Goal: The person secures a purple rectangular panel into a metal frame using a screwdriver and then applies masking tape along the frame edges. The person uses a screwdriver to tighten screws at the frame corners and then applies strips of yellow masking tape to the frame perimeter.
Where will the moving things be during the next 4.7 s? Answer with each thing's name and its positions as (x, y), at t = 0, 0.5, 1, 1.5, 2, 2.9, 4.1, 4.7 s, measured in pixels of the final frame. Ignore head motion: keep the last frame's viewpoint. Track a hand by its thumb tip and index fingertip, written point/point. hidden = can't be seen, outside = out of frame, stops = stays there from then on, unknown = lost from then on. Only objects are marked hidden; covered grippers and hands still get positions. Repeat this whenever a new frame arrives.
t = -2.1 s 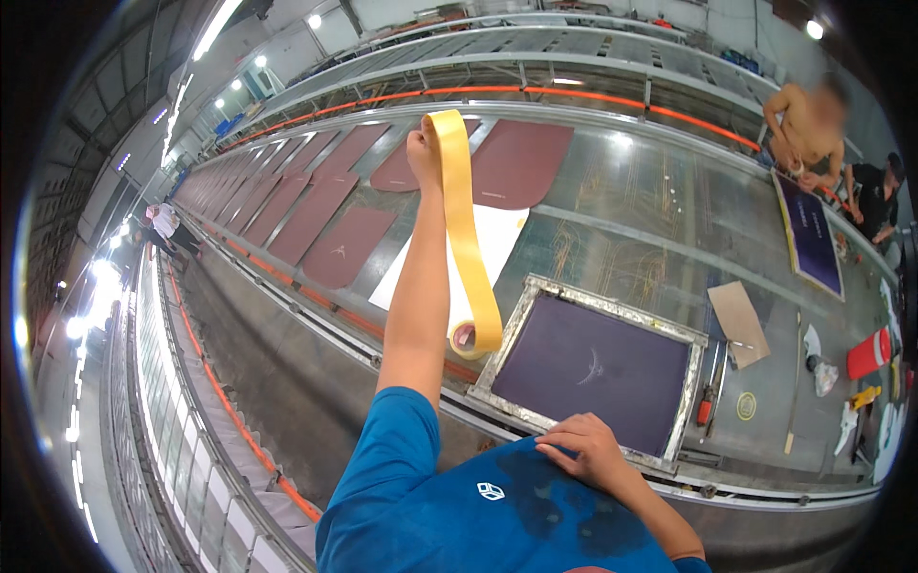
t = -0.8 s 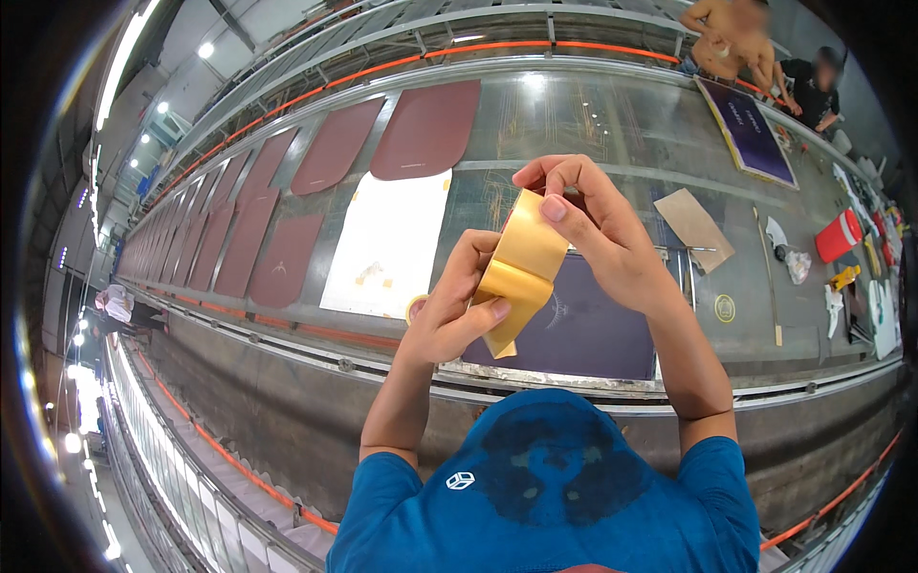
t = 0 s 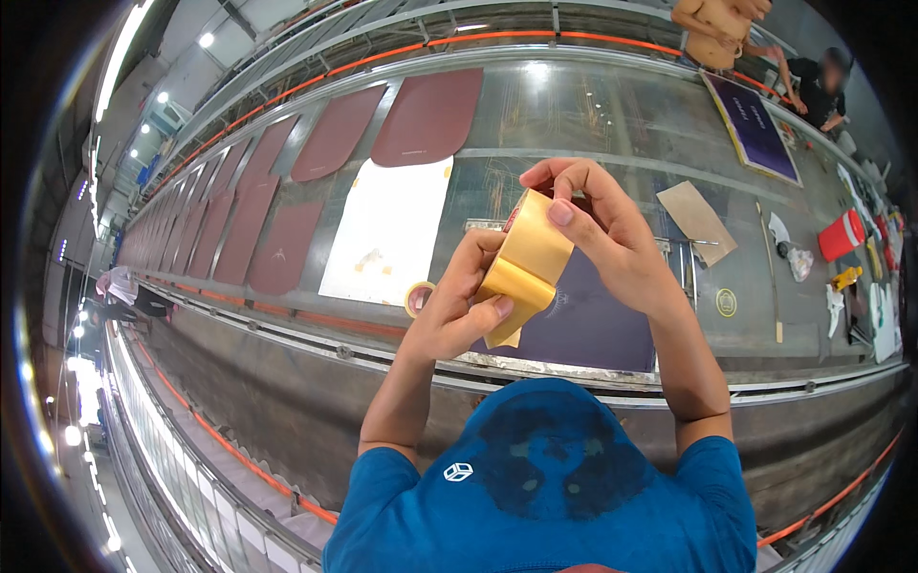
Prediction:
yellow tape roll: (534, 242) (534, 247) (523, 247) (517, 261) (509, 268) (507, 267) (431, 191) (430, 308)
yellow tape strip: (509, 315) (518, 300) (518, 307) (515, 310) (519, 338) (514, 325) (496, 275) (572, 277)
left hand: (504, 304)/(517, 248) (515, 298)/(518, 254) (522, 280)/(514, 259) (521, 267)/(512, 256) (508, 257)/(507, 256) (509, 258)/(506, 256) (438, 174)/(455, 180) (430, 294)/(431, 295)
right hand: (556, 208)/(558, 207) (560, 216)/(566, 223) (538, 229)/(555, 245) (523, 229)/(541, 249) (505, 218)/(530, 234) (509, 215)/(534, 235) (557, 296)/(523, 257) (686, 251)/(685, 245)

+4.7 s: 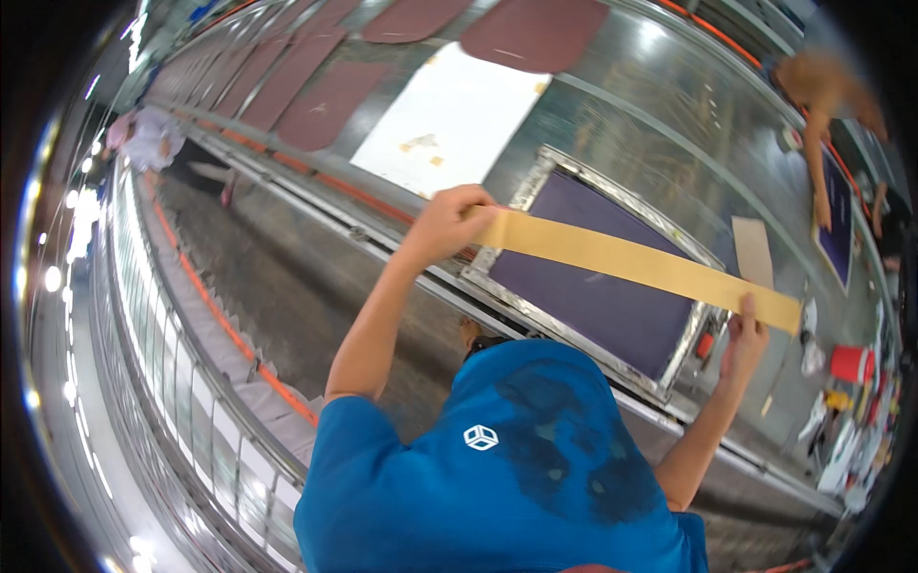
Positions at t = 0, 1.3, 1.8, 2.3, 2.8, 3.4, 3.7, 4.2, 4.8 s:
yellow tape roll: (488, 226) (448, 155) (463, 182) stops
yellow tape strip: (645, 265) (770, 288) (694, 315) (722, 290) (596, 308) (579, 314) (583, 312) (574, 320) (574, 325)
left hand: (493, 211)/(492, 211) (460, 161)/(448, 150) (621, 270)/(620, 173) (586, 291)/(589, 275) (504, 248)/(506, 246) (486, 263)/(495, 247) (493, 264)/(499, 260) (484, 273)/(493, 268) (475, 275)/(488, 273)
right hand: (749, 300)/(748, 292) (824, 350)/(828, 343) (807, 359)/(809, 330) (882, 330)/(889, 313) (680, 368)/(678, 365) (648, 380)/(653, 369) (659, 374)/(662, 365) (652, 384)/(654, 373) (654, 389)/(652, 377)

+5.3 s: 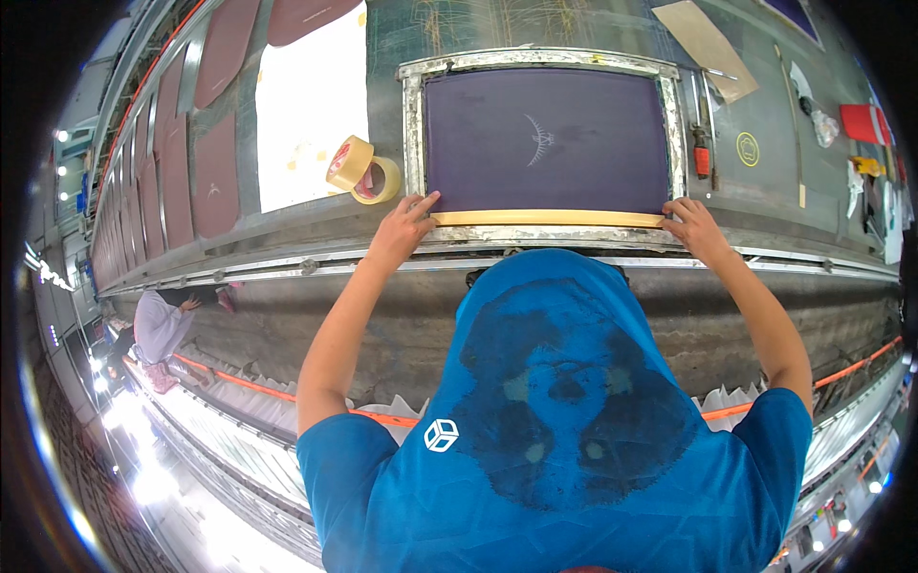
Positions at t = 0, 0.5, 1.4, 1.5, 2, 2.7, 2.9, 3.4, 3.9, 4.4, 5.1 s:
yellow tape strip: (548, 218) (549, 219) (532, 216) (528, 214) (541, 217) (551, 217) (549, 218) (555, 217) (543, 216) (552, 216) (551, 219)
left hand: (426, 228)/(432, 223) (428, 226)/(431, 223) (407, 203)/(414, 206) (405, 203)/(413, 207) (408, 204)/(412, 208) (408, 204)/(402, 203) (504, 238)/(491, 207) (469, 249)/(457, 228) (476, 249)/(458, 230) (461, 250)/(456, 226) (443, 248)/(435, 226)
right hand: (673, 232)/(665, 224) (675, 233)/(662, 223) (497, 223)/(508, 202) (482, 223)/(493, 202) (447, 224)/(453, 197) (657, 217)/(654, 186) (584, 245)/(575, 208) (651, 256)/(652, 229) (635, 254)/(646, 228) (647, 256)/(650, 229) (488, 237)/(491, 228)

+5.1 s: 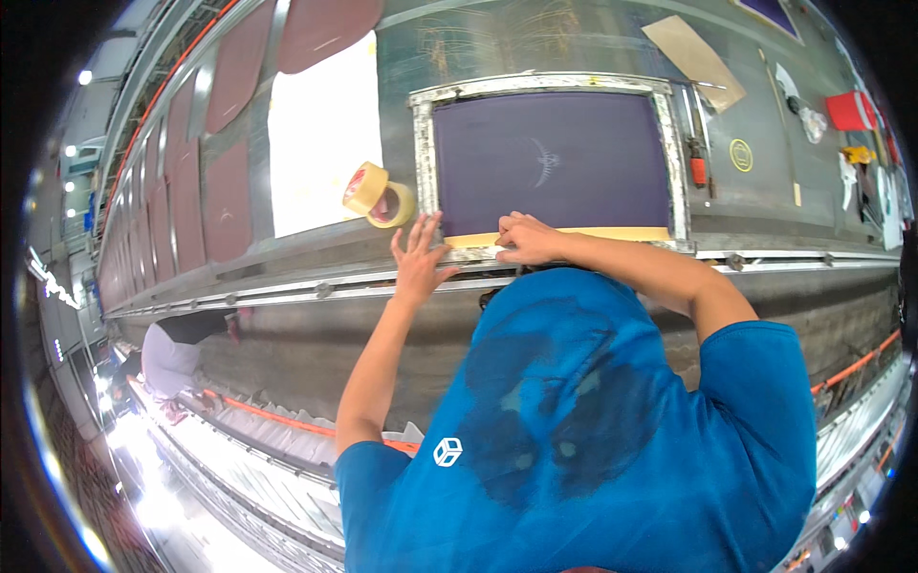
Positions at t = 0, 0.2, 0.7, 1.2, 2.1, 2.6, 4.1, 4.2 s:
yellow tape roll: (364, 188) (364, 188) (357, 193) (443, 249) (496, 236) (466, 200) (386, 117) (377, 119)
yellow tape strip: (559, 235) (555, 237) (587, 233) stops
yellow tape strip: hidden hidden hidden hidden hidden (523, 182) (535, 108) (525, 108)
left hand: (456, 272)/(448, 252) (456, 272)/(447, 252) (366, 207)/(347, 192) (466, 271)/(444, 262) (508, 265)/(486, 250) (471, 202)/(446, 200) (410, 116)/(403, 115) (405, 117)/(394, 115)
right hand: (499, 260)/(502, 251) (475, 261)/(476, 250) (459, 228)/(449, 210) (464, 261)/(458, 225) (510, 249)/(521, 233) (564, 171)/(565, 170) (640, 105)/(648, 110) (634, 103)/(642, 108)

